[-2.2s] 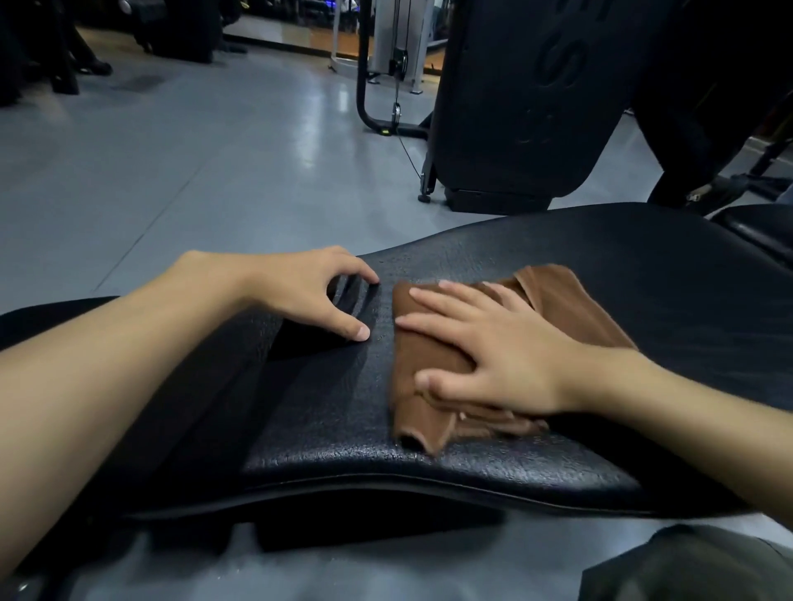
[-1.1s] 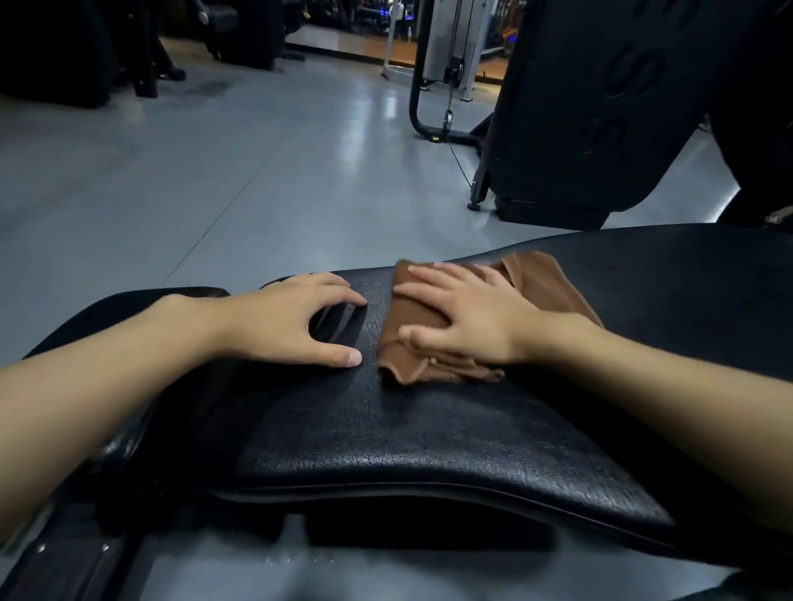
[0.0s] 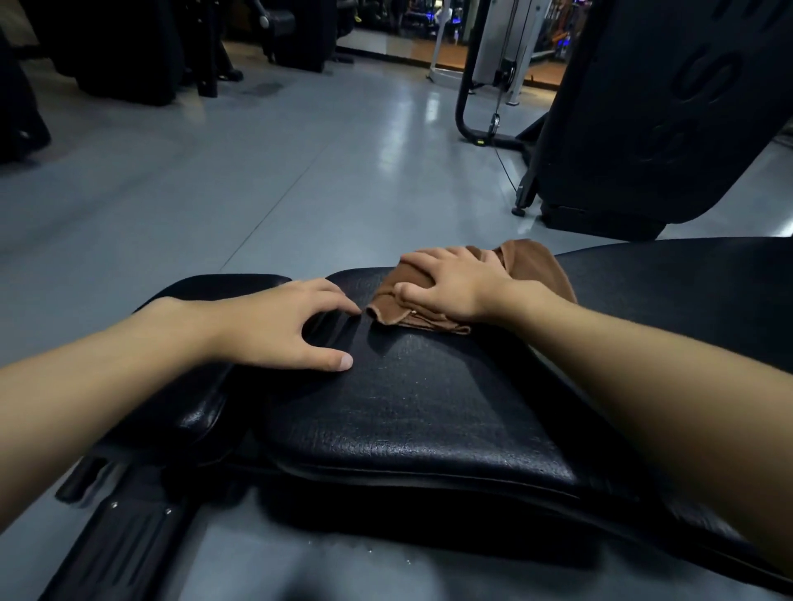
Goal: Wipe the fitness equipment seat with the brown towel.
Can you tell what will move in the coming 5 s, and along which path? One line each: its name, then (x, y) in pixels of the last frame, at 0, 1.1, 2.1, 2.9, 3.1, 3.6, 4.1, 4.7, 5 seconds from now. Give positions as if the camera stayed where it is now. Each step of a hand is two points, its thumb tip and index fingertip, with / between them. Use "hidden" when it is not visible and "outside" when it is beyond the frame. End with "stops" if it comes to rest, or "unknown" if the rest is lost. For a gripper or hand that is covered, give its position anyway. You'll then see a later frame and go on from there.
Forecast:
brown towel: (477, 288) (413, 343) (376, 344) (591, 270) (687, 259) outside outside outside (713, 477)
left hand: (353, 362)/(368, 311) (277, 338)/(305, 304) (274, 305)/(308, 290) (512, 294)/(512, 264) (638, 302)/(620, 261) outside/(767, 292) outside/(780, 318) (720, 406)/(695, 345) (526, 375)/(537, 331)
right hand: (394, 287)/(400, 258) (324, 364)/(323, 309) (294, 365)/(291, 315) (539, 260)/(534, 248) (632, 243)/(626, 232) outside outside outside (567, 517)/(546, 402)

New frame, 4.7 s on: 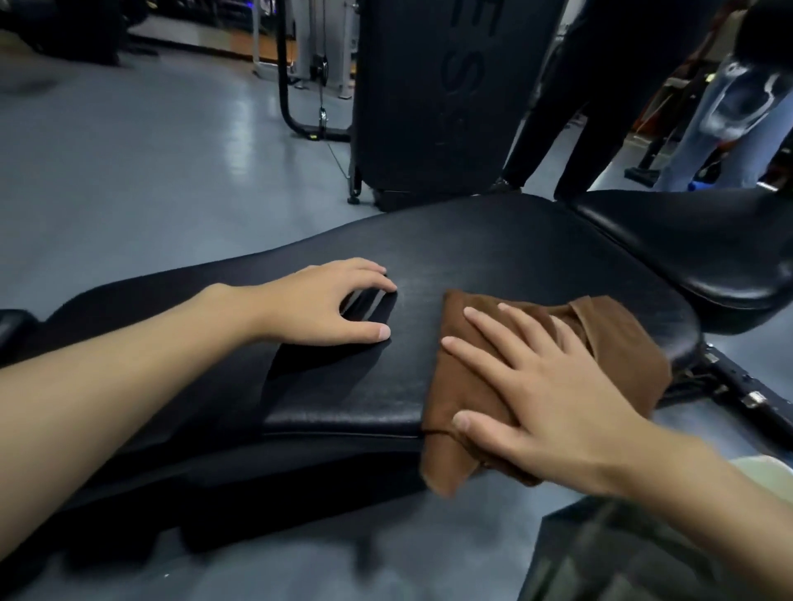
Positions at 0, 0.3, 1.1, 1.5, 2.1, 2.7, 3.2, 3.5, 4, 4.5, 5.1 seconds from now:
brown towel: (539, 378) (381, 383) (117, 340) (219, 291) (236, 308) (371, 258) (468, 245) (491, 249) (550, 257) (596, 269) (306, 350)
left hand: (390, 330)/(399, 289) (255, 346)/(282, 305) outside/(25, 299) (56, 319)/(101, 293) (141, 309)/(170, 282) (281, 303)/(292, 271) (400, 293)/(384, 263) (435, 294)/(424, 257) (469, 257)/(467, 227) (480, 283)/(480, 254) (204, 331)/(226, 316)
right hand: (454, 412)/(448, 347) (271, 451)/(278, 364) outside/(7, 331) (144, 301)/(160, 270) (165, 333)/(167, 295) (319, 270)/(316, 244) (424, 249)/(415, 226) (443, 253)/(434, 229) (506, 257)/(486, 232) (553, 264)/(536, 238) (213, 368)/(224, 331)

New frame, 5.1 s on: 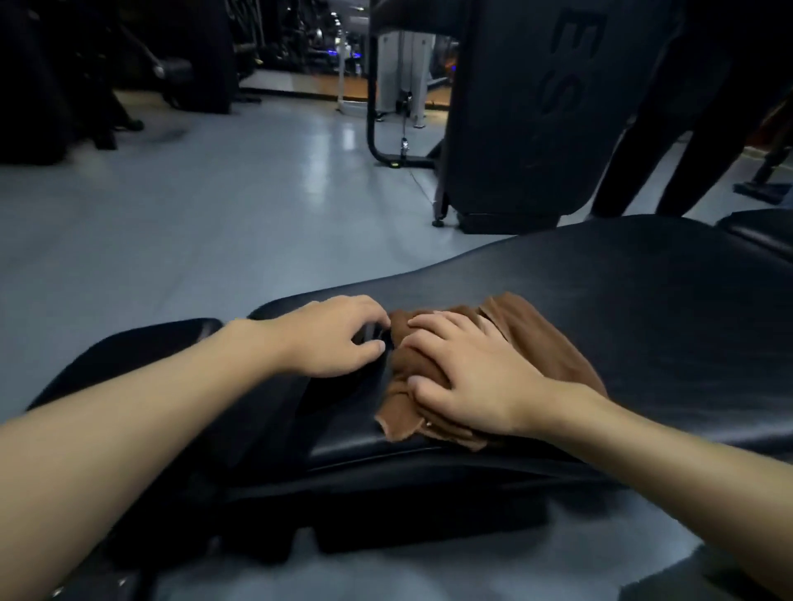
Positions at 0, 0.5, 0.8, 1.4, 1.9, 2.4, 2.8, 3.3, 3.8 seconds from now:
brown towel: (483, 368) (221, 377) (207, 336) (162, 380) (118, 377) (120, 431) (167, 347) (91, 426) (168, 375)
left hand: (386, 345)/(390, 331) (98, 381)/(127, 367) (64, 378)/(98, 364) (41, 413)/(56, 380) outside/(19, 354) (18, 345)/(50, 363) (13, 346)/(49, 361) (6, 355)/(44, 368) (50, 425)/(70, 392)
right hand: (407, 379)/(398, 345) (128, 393)/(141, 357) (132, 337)/(152, 315) (61, 415)/(77, 370) outside/(26, 385) (50, 451)/(72, 398) (104, 347)/(134, 324) outside (105, 382)/(146, 339)

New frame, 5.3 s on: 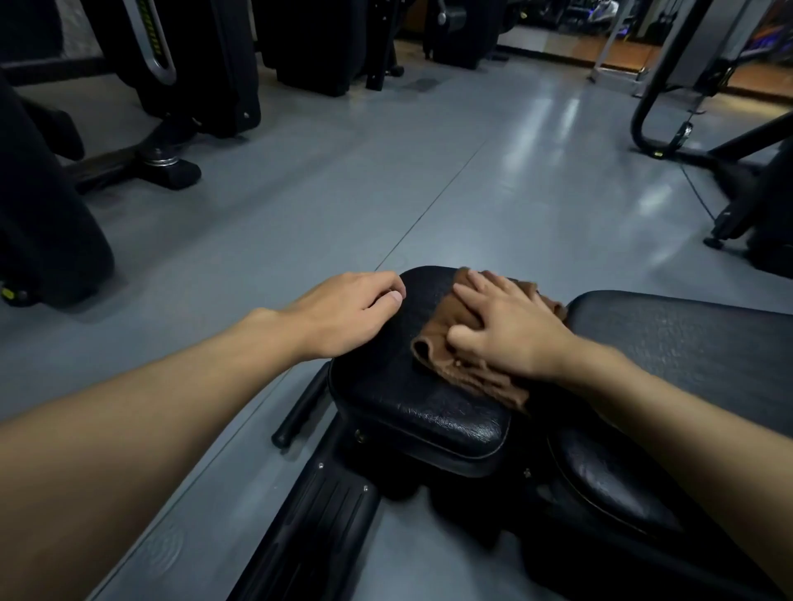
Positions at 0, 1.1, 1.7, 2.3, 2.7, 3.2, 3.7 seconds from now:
brown towel: (486, 335) (438, 346) (469, 317) (493, 351) outside hidden hidden
left hand: (394, 291)/(403, 299) (386, 268)/(392, 283) (405, 279)/(405, 291) (479, 225)/(470, 267) unknown
right hand: (451, 329)/(451, 280) (368, 357)/(374, 303) (419, 314)/(435, 274) (482, 317)/(471, 299) unknown

